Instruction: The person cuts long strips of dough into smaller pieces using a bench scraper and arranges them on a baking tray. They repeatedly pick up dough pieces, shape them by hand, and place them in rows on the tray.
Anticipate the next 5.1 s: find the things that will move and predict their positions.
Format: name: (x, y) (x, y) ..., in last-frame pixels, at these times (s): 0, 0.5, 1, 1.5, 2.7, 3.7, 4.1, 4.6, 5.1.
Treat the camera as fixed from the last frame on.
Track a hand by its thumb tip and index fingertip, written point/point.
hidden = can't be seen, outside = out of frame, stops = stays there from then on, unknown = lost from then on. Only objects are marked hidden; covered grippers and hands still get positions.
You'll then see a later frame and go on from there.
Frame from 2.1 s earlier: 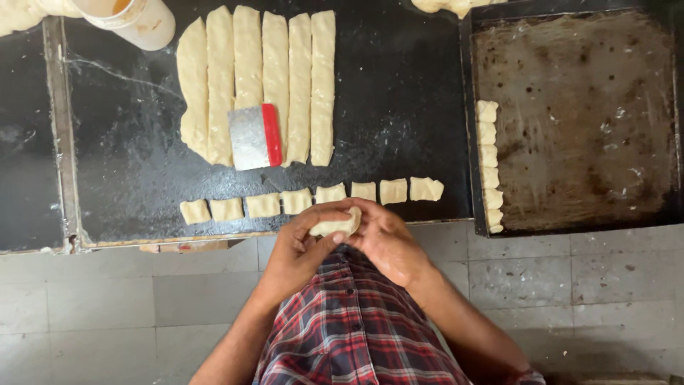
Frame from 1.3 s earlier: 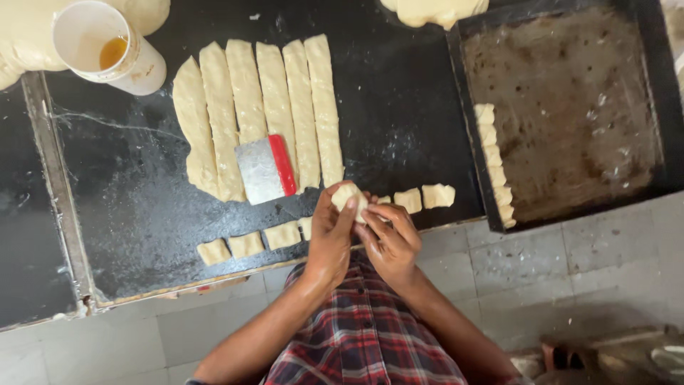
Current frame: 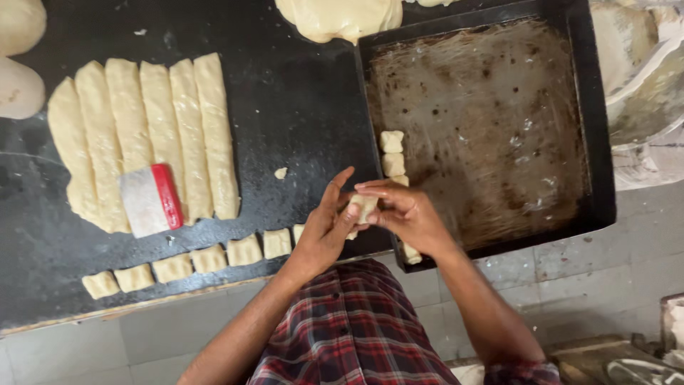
dough piece: (362, 206) (389, 126) (379, 113) stops
dough piece: (335, 235) (335, 235) (335, 235) (276, 246) (236, 259) (217, 247) (240, 239) (381, 95) (379, 88)
left hand: (354, 204)/(350, 170) (296, 220)/(299, 200) (259, 226)/(266, 213) (292, 248)/(295, 230) (236, 251)/(256, 241) (221, 245)/(239, 229) (237, 244)/(244, 207) (284, 221)/(287, 194) (245, 231)/(251, 213)
right hand: (370, 216)/(360, 191) (389, 131)/(385, 115) (341, 213)/(335, 192) (308, 231)/(300, 223) (240, 274)/(225, 263) (225, 263)/(216, 245) (257, 249)/(258, 201) (382, 96)/(380, 82) (321, 228)/(315, 211)

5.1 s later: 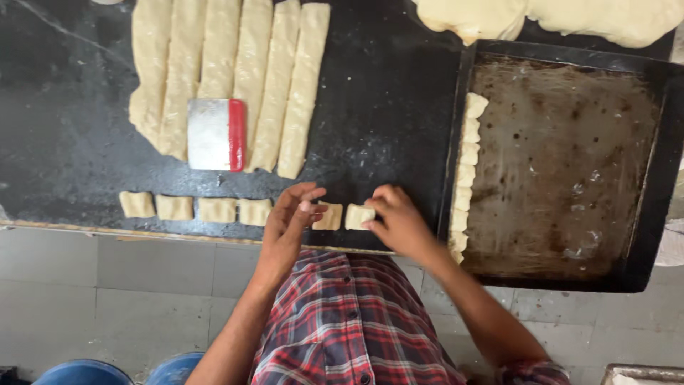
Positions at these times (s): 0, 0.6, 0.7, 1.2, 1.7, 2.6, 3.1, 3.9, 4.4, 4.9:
dough piece: (360, 217) (241, 212) (224, 208) (240, 203) (309, 221) (289, 225) (307, 221) (470, 93) (472, 80) (472, 80)
dough piece: (328, 216) (328, 216) (328, 216) (328, 216) (328, 216) (328, 216) (328, 216) (328, 216) (328, 216) (286, 211)
left hand: (306, 204)/(312, 188) (239, 204)/(253, 198) (236, 206)/(243, 194) (251, 200)/(256, 184) (311, 223)/(310, 184) (284, 240)/(289, 205) (302, 226)/(318, 206) (340, 196)/(346, 179) (282, 192)/(290, 180) (278, 211)/(282, 199)
right hand: (367, 223)/(369, 204) (288, 180)/(283, 174) (292, 181)/(287, 174) (302, 204)/(292, 199) (321, 212)/(310, 199) (307, 216)/(303, 208) (309, 219)/(311, 193) (468, 98)/(468, 84) (353, 213)/(355, 190) (310, 193)/(308, 183)

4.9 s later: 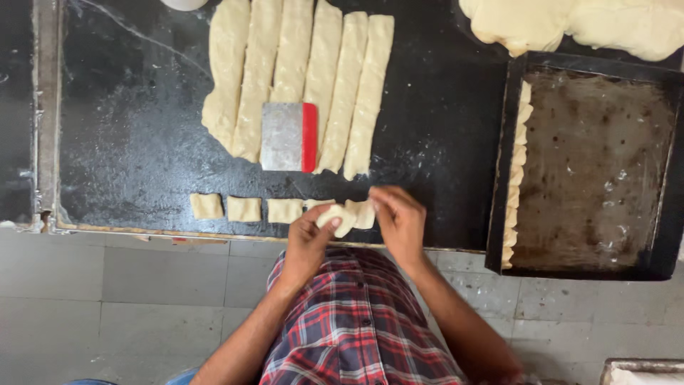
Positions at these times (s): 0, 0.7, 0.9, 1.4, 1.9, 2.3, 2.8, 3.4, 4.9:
dough piece: (336, 219) (320, 190) (339, 201) (397, 223) (380, 220) (378, 219) (433, 203) (520, 82) (526, 78)
dough piece: (361, 214) (361, 214) (361, 214) (361, 214) (361, 214) (361, 214) (361, 214) hidden (339, 227)
left hand: (338, 219)/(340, 207) (321, 193)/(324, 179) (344, 207)/(348, 186) (388, 214)/(401, 206) (389, 229)/(384, 211) (373, 216)/(380, 204) (434, 208)/(432, 190) (401, 200)/(398, 182) (336, 226)/(350, 215)
right hand: (371, 202)/(369, 192) (353, 209)/(347, 194) (362, 213)/(354, 204) (390, 243)/(398, 226) (395, 216)/(392, 205) (373, 245)/(379, 232) (428, 215)/(429, 189) (514, 85)/(524, 79) (334, 250)/(338, 232)

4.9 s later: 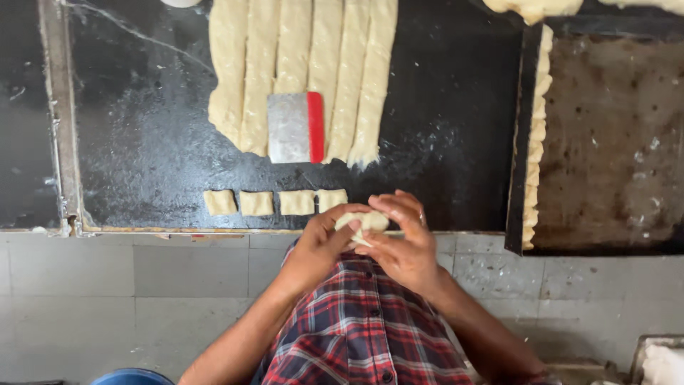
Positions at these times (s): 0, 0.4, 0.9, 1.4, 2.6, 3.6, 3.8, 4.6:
dough piece: (361, 225) (392, 232) (406, 225) (467, 237) (542, 251) stops
dough piece: (332, 200) (332, 200) (332, 200) (332, 200) (343, 210) (354, 206) (389, 213) (429, 231)
left hand: (358, 224)/(372, 212) (397, 242)/(403, 224) (397, 219)/(407, 210) (478, 235)/(476, 206) (300, 221)/(298, 206) (356, 209)/(357, 192) (383, 218)/(390, 195) (425, 239)/(439, 217)
right hand: (358, 248)/(361, 230) (407, 232)/(403, 211) (396, 252)/(408, 229) (462, 246)/(460, 219) (345, 218)/(350, 205) (398, 219)/(390, 202) (408, 220)/(401, 210) (444, 227)/(436, 195)

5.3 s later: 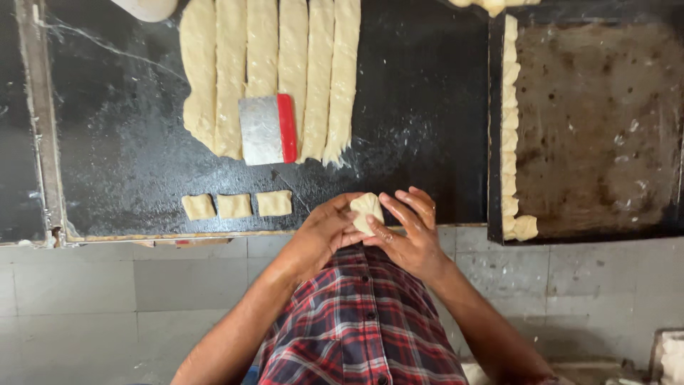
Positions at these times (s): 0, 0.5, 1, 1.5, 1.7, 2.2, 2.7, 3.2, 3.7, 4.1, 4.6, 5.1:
dough piece: (367, 212) (448, 211) (523, 210) (528, 204) stops
dough piece: (275, 203) (275, 203) (275, 203) (279, 203) (281, 220) (284, 220) (322, 198) (390, 205) (414, 214) (368, 215) (362, 221) (523, 196)
left hand: (357, 212)/(368, 196) (429, 200)/(443, 195) (435, 193)/(438, 186) (195, 222)/(203, 208) (248, 230)/(246, 216) (285, 220)/(294, 212) (323, 201)/(327, 190) (386, 206)/(389, 184) (403, 227)/(415, 205) (367, 227)/(368, 202) (351, 225)/(370, 204) (437, 203)/(436, 184)
right hand: (361, 238)/(361, 219) (438, 221)/(440, 195) (515, 215)/(524, 198) (294, 204)/(292, 188) (285, 224)/(290, 211) (323, 163)/(321, 159) (353, 204)/(345, 198) (401, 205)/(393, 194) (425, 220)/(411, 174) (380, 217)/(373, 208) (361, 222)/(361, 178) (521, 201)/(521, 182)

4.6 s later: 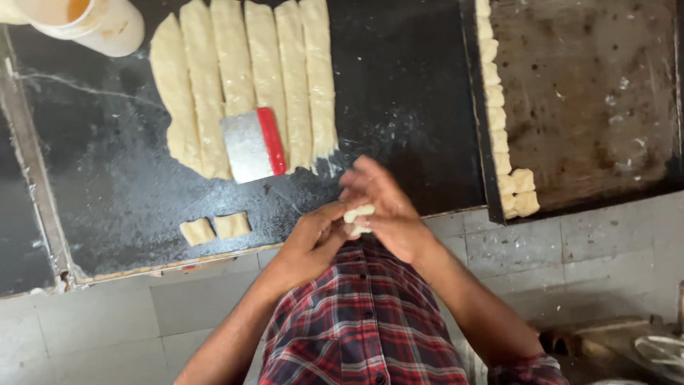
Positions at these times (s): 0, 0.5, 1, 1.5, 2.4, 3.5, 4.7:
dough piece: (359, 218) (512, 170) (519, 158) stops
dough piece: (232, 225) (232, 225) (232, 225) (235, 234) (282, 212) (401, 208) (386, 221)
left hand: (349, 224)/(365, 199) (432, 190)/(428, 170) (359, 197)/(363, 184) (213, 289)/(214, 277) (284, 213)/(280, 198) (394, 208)/(400, 192) (382, 221)/(388, 201)
right hand: (359, 219)/(353, 175) (513, 175)/(511, 157) (507, 137)/(517, 117) (241, 233)/(240, 225) (338, 172)/(336, 169) (406, 227)/(407, 216) (396, 223)/(382, 189)

